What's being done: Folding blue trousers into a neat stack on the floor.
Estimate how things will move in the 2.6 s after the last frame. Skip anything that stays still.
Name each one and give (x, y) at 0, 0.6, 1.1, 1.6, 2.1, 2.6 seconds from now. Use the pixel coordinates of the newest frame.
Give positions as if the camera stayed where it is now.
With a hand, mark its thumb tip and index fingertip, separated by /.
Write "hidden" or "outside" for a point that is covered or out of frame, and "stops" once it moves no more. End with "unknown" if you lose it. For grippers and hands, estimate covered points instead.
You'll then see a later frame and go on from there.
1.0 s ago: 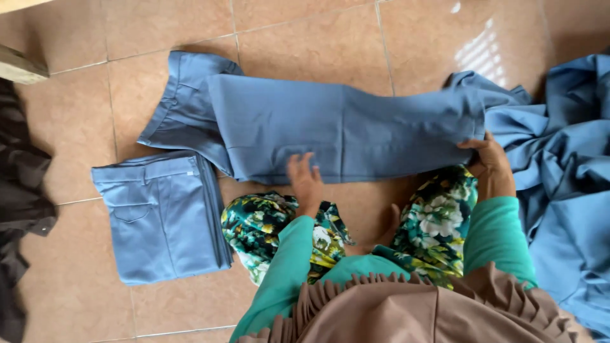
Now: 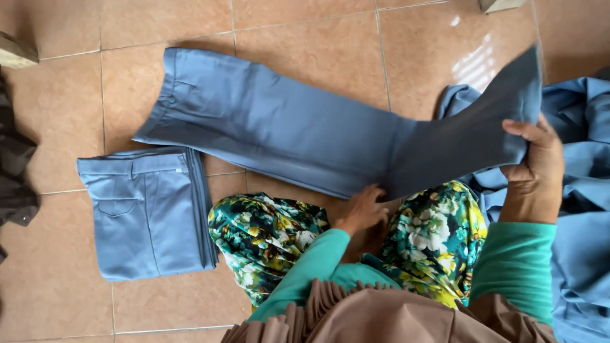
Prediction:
blue trousers: (334, 138) (293, 124) (339, 126) (365, 121) (362, 135) (311, 93)
left hand: (383, 210)/(380, 192) (288, 148)/(274, 145) (340, 159)/(335, 146) (296, 142)/(289, 143) (312, 146)/(294, 150) (370, 103)/(356, 95)
right hand: (508, 129)/(511, 102) (393, 171)/(412, 162) (447, 152)/(447, 127) (340, 143)/(353, 117) (358, 204)/(373, 169) (347, 184)/(339, 189)

